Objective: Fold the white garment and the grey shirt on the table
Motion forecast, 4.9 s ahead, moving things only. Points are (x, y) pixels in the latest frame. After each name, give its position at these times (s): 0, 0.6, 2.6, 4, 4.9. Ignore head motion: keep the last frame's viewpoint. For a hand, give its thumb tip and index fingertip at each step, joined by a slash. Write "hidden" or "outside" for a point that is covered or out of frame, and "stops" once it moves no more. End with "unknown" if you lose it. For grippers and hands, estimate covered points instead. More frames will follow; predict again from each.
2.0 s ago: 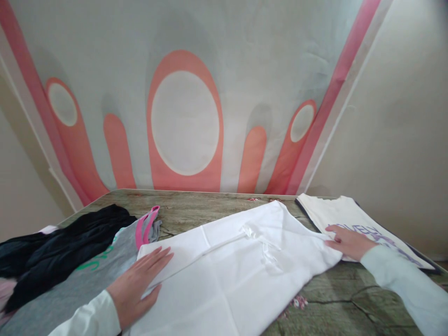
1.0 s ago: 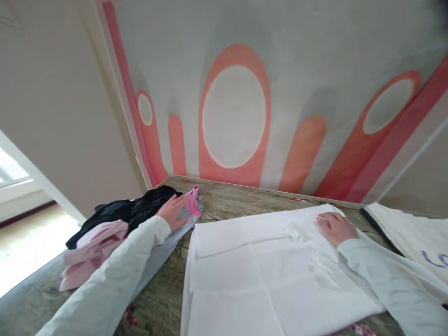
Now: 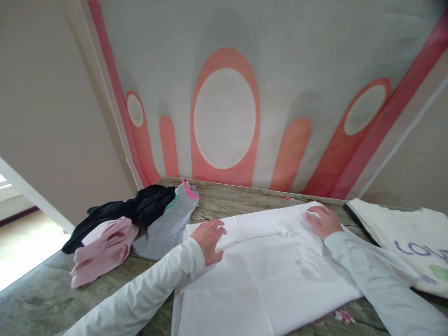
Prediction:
left hand: (220, 251)/(225, 233) (201, 238)/(208, 235) (243, 241)/(243, 231) (189, 249)/(188, 226) (230, 237)/(232, 223)
right hand: (308, 214)/(308, 211) (272, 236)/(266, 226) (280, 212)/(276, 206) (300, 219)/(302, 211) (299, 218)/(302, 211)

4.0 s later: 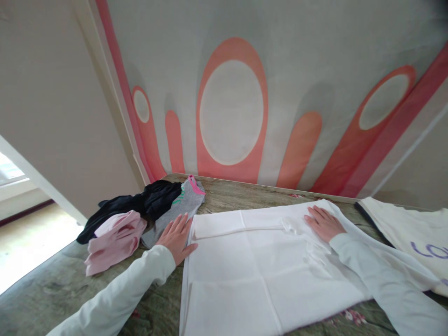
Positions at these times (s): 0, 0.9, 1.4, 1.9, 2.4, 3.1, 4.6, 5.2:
white garment: (270, 269) (270, 269) (270, 269) (270, 269) (267, 255) (268, 256) (271, 261) (285, 263)
left hand: (195, 243)/(194, 221) (236, 233)/(238, 220) (270, 230)/(263, 211) (257, 239)/(255, 219) (257, 238)/(254, 219) (253, 234)/(251, 216) (215, 245)/(214, 229) (222, 258)/(230, 237)
right hand: (307, 217)/(309, 209) (306, 216)/(309, 208) (305, 215)/(308, 207) (299, 215)/(299, 206) (312, 208)/(317, 202) (323, 208)/(329, 201) (332, 227)/(331, 215) (326, 226)/(327, 213)

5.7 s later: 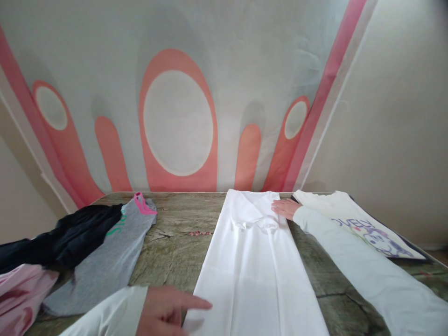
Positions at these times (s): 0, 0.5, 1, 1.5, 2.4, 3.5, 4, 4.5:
white garment: (253, 266) (251, 260) (251, 260) (251, 260) (251, 260) (249, 264) (253, 253) (247, 228)
right hand: (272, 209)/(270, 204) (267, 209)/(268, 200) (259, 205)/(259, 197) (265, 225)/(259, 213) (335, 306)/(311, 291) unknown

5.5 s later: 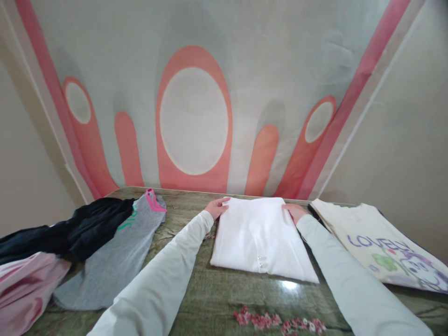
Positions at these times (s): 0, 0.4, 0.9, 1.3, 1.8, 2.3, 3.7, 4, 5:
white garment: (258, 237) (258, 237) (262, 235) (262, 235) (263, 237) (261, 235) (249, 237) (250, 236) (243, 226)
left hand: (231, 207)/(230, 199) (231, 207)/(231, 197) (249, 242)/(248, 224) (214, 248)/(218, 239) (220, 263)/(220, 243) (224, 258)/(220, 238) (197, 223)/(199, 220) (226, 251)/(233, 239) (252, 244)/(248, 249)
right hand: (281, 203)/(278, 205) (278, 206)/(277, 205) (294, 214)/(293, 210) (303, 239)/(300, 231) (303, 248)/(300, 239) (306, 244)/(300, 238) outside/(278, 307) (296, 272)/(286, 267) (293, 225)/(284, 223)

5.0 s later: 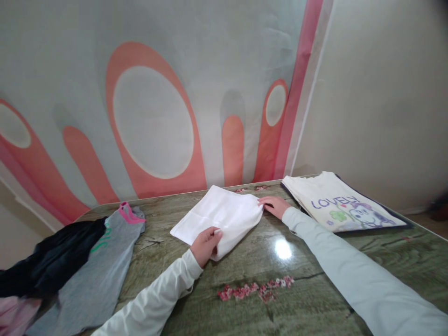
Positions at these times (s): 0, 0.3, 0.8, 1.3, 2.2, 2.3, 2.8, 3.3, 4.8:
white garment: (221, 218) (220, 219) (225, 228) (228, 223) (236, 209) (236, 209) (227, 201) (207, 276) (207, 276)
right hand: (266, 206)/(258, 206) (266, 206)/(259, 206) (271, 208)/(259, 207) (253, 203)/(258, 194) (254, 184)/(252, 182) (254, 182)/(251, 181) (258, 175)/(256, 171) (313, 329)/(280, 305) (258, 288)/(260, 281)

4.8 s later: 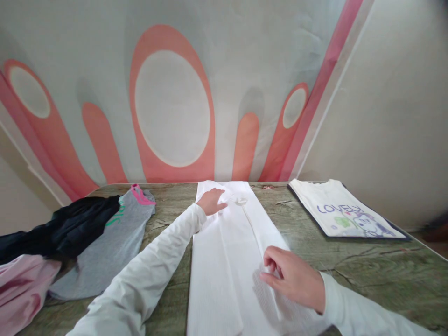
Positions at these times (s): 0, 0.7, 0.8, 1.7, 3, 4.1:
left hand: (226, 206)/(226, 193) (238, 200)/(242, 200) (236, 198)/(241, 197) (232, 197)/(236, 197) (256, 210)/(259, 202) (267, 223)/(271, 214)
right hand: (265, 274)/(268, 268) (281, 293)/(281, 296) (281, 290)/(282, 295) (270, 297)/(274, 304) (265, 215)/(257, 206) (315, 290)/(291, 269)

